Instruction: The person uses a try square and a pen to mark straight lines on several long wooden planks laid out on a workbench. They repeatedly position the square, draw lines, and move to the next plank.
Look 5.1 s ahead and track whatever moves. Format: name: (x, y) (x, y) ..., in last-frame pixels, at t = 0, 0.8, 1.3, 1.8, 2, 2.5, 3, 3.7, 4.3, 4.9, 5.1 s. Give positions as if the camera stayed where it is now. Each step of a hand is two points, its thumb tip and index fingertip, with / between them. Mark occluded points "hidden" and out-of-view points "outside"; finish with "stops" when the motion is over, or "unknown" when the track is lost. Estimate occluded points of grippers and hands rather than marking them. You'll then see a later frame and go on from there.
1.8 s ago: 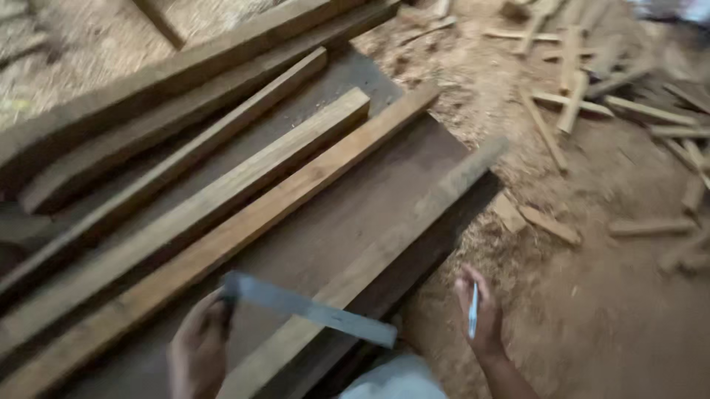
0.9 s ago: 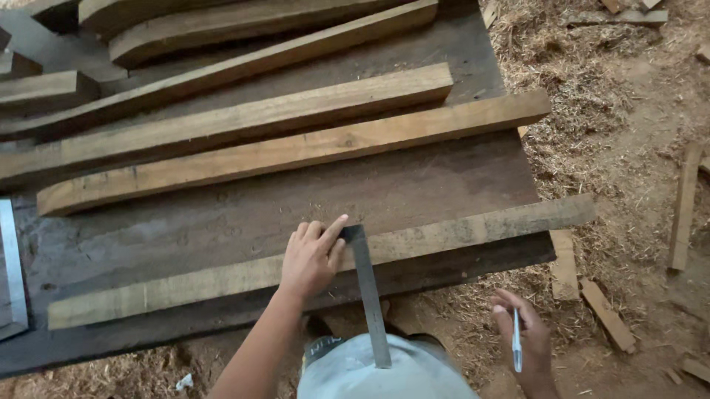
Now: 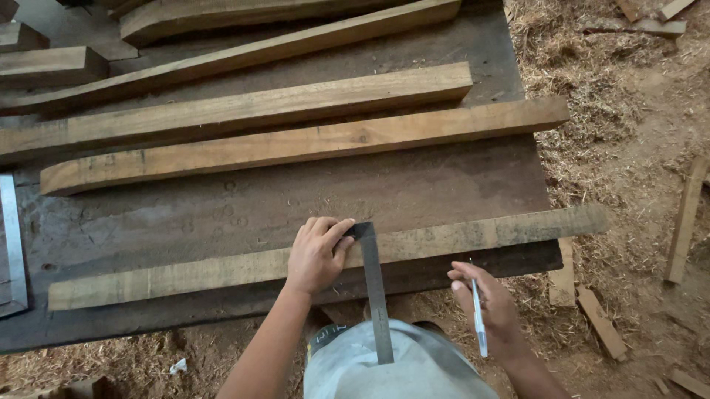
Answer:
metal try square with dark handle: (374, 280) (375, 282) (375, 283) (374, 285) (373, 284) (374, 286) (391, 281) (393, 289) stops
white pen with black tip: (479, 317) (421, 271) (408, 263) (411, 250) (393, 227) (420, 289) (483, 336) (478, 332) (459, 310) (435, 279) (435, 280)
left hand: (350, 240)/(351, 222) (350, 241)/(350, 224) (350, 242)/(351, 225) (350, 242)/(350, 225) (350, 243)/(350, 226) (350, 243)/(350, 226) (367, 242)/(369, 223) stops
right hand: (456, 286)/(456, 265) (397, 260)/(396, 246) (389, 255)/(389, 243) (388, 261)/(389, 259) (379, 241)/(381, 241) (392, 273)/(390, 268) (454, 321)/(453, 315) (450, 320)/(448, 315) (433, 295)/(429, 287) (419, 269)/(415, 254) (419, 271)/(415, 255)

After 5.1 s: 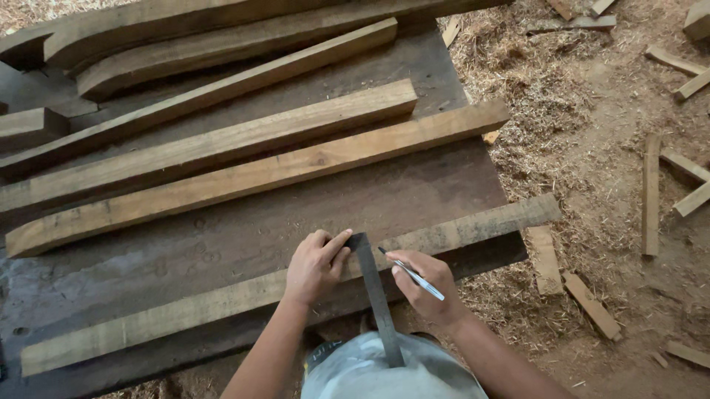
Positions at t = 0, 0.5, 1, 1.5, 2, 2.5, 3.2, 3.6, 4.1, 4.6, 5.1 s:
metal try square with dark handle: (375, 289) (376, 289) (375, 289) (376, 290) (378, 288) (399, 276) (490, 250) stops
white pen with black tip: (413, 274) (412, 272) (404, 268) (406, 248) (433, 317) (531, 353) (645, 290) (610, 277) (597, 261) (575, 253) (524, 221)
left hand: (347, 251)/(349, 231) (348, 251)/(350, 232) (349, 253)/(350, 232) (350, 252)/(351, 232) (352, 252)/(353, 232) (373, 240)/(375, 219) (459, 221)/(462, 195) stops
right hand: (397, 268)/(391, 253) (397, 267)/(391, 253) (389, 263)/(389, 249) (387, 258)/(390, 257) (410, 306)/(409, 304) (511, 337)/(509, 329) (621, 279)/(611, 272) (588, 269)/(579, 263) (575, 254)/(565, 251) (554, 247)/(545, 244) (517, 222)/(507, 209)

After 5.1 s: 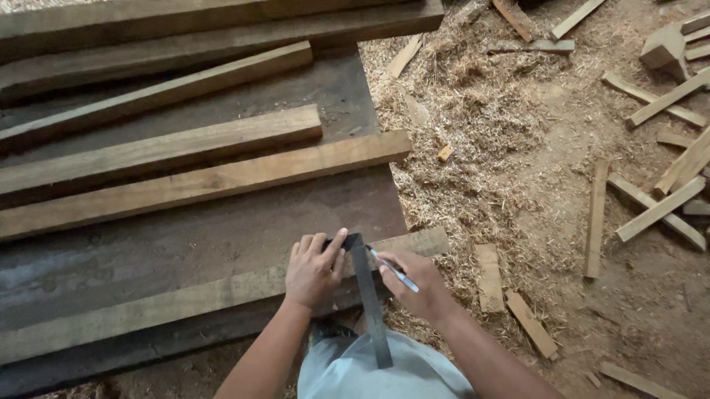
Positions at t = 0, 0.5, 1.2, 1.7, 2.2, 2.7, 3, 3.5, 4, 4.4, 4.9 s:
metal try square with dark handle: (367, 289) (366, 293) (366, 296) (374, 292) (373, 292) (373, 291) (374, 293) (374, 292) (373, 289) (372, 289) (314, 205)
white pen with black tip: (394, 269) (398, 241) (447, 328) (444, 331) (432, 317) (404, 281) (403, 270) (390, 235) (411, 301) (409, 291) (473, 319)
left hand: (343, 257)/(343, 231) (343, 259)/(343, 235) (343, 262)/(347, 237) (348, 257)/(350, 231) (349, 256)/(351, 232) (347, 256)/(350, 234) (348, 257)/(352, 234) (348, 258)/(352, 235) (347, 255)/(350, 233) (349, 255)/(351, 232) (307, 218)/(305, 211)
right hand: (386, 270)/(381, 254) (385, 251)/(380, 247) (438, 321)/(431, 313) (435, 326)/(429, 317) (421, 308)/(415, 301) (396, 279)/(387, 268) (393, 268)/(390, 267) (383, 233)/(384, 245) (399, 292)/(395, 297) (397, 284)/(395, 280) (465, 307)/(460, 304)

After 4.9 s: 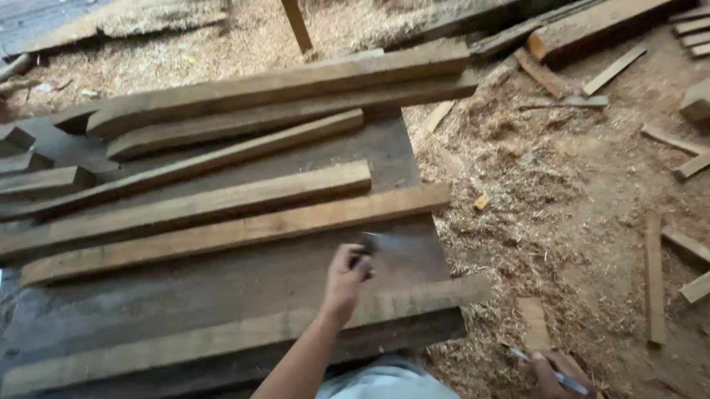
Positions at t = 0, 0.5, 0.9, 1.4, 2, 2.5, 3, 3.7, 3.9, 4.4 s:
metal try square with dark handle: (379, 246) (383, 208) (383, 189) (380, 192) (381, 191) (382, 190) (382, 190) (377, 192) stops
white pen with black tip: (548, 370) (514, 358) (508, 351) (511, 302) (495, 295) (493, 288) (477, 279) (412, 215) (411, 223) (417, 239)
left hand: (373, 258)/(371, 251) (373, 254)/(389, 241) (372, 236)/(389, 219) (364, 244)/(385, 223) (377, 243)/(387, 221) (375, 240)/(389, 221) (372, 242)/(388, 220) (365, 250)/(384, 227) stops
right hand: (537, 356)/(532, 352) (506, 336)/(499, 335) (501, 333)/(496, 334) (502, 294)/(494, 290) (487, 286)/(481, 284) (485, 281)/(479, 278) (468, 272)/(464, 270) (406, 213)/(404, 206) (405, 223)/(404, 217) (411, 235)/(411, 233)

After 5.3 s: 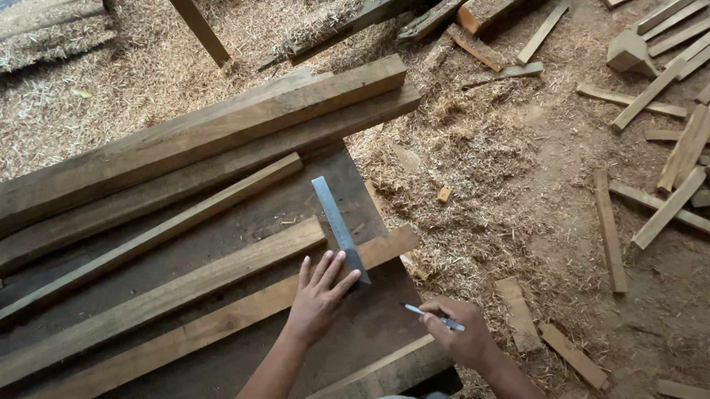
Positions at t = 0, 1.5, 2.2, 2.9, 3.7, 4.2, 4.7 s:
metal try square with dark handle: (343, 235) (342, 234) (337, 234) (334, 250) (197, 284) (203, 284) (204, 285)
white pen with black tip: (434, 317) (410, 296) (387, 280) (423, 309) (397, 398) outside (358, 392)
left hand: (342, 297)/(357, 272) (339, 299)/(355, 271) (331, 305)/(350, 274) (330, 311)/(342, 286) (190, 348)/(205, 322) (200, 353)/(211, 325) (204, 354)/(210, 329)
right hand: (426, 318)/(423, 311) (404, 296)/(399, 295) (378, 275)/(375, 273) (417, 309)/(413, 298) (389, 394)/(390, 381) outside/(367, 392) (351, 392)/(351, 377)

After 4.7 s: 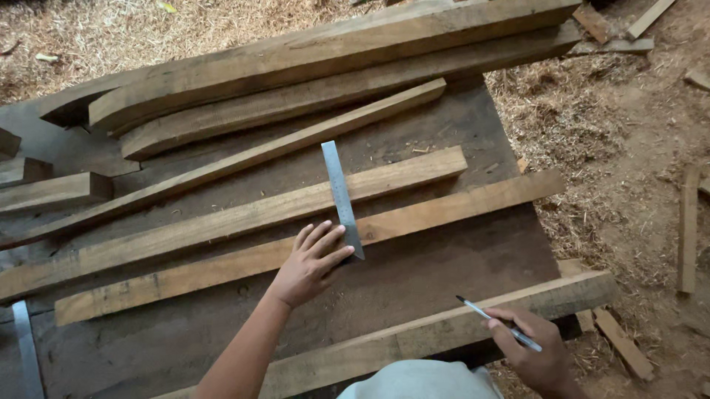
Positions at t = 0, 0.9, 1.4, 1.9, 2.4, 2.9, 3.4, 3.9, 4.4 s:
metal try square with dark handle: (345, 207) (345, 207) (347, 205) (342, 205) (336, 207) (338, 208) (339, 208) (361, 201) (358, 202)
white pen with black tip: (500, 324) (494, 319) (489, 319) (448, 303) (371, 235) (375, 235) (425, 278) (444, 301) (443, 298)
left hand: (339, 271)/(351, 249) (343, 271)/(352, 249) (341, 270)/(354, 246) (335, 273)/(350, 247) (329, 269)/(346, 251) (329, 271)/(346, 250) (324, 270)/(348, 250) (346, 265)/(367, 242) (347, 264)/(368, 242)
right hand: (494, 323)/(489, 311) (489, 318)/(483, 308) (483, 319)/(478, 307) (442, 306)/(437, 294) (368, 238)/(365, 224) (373, 238)/(366, 225) (420, 280)/(416, 274) (442, 304)/(435, 297) (442, 301)/(433, 291)

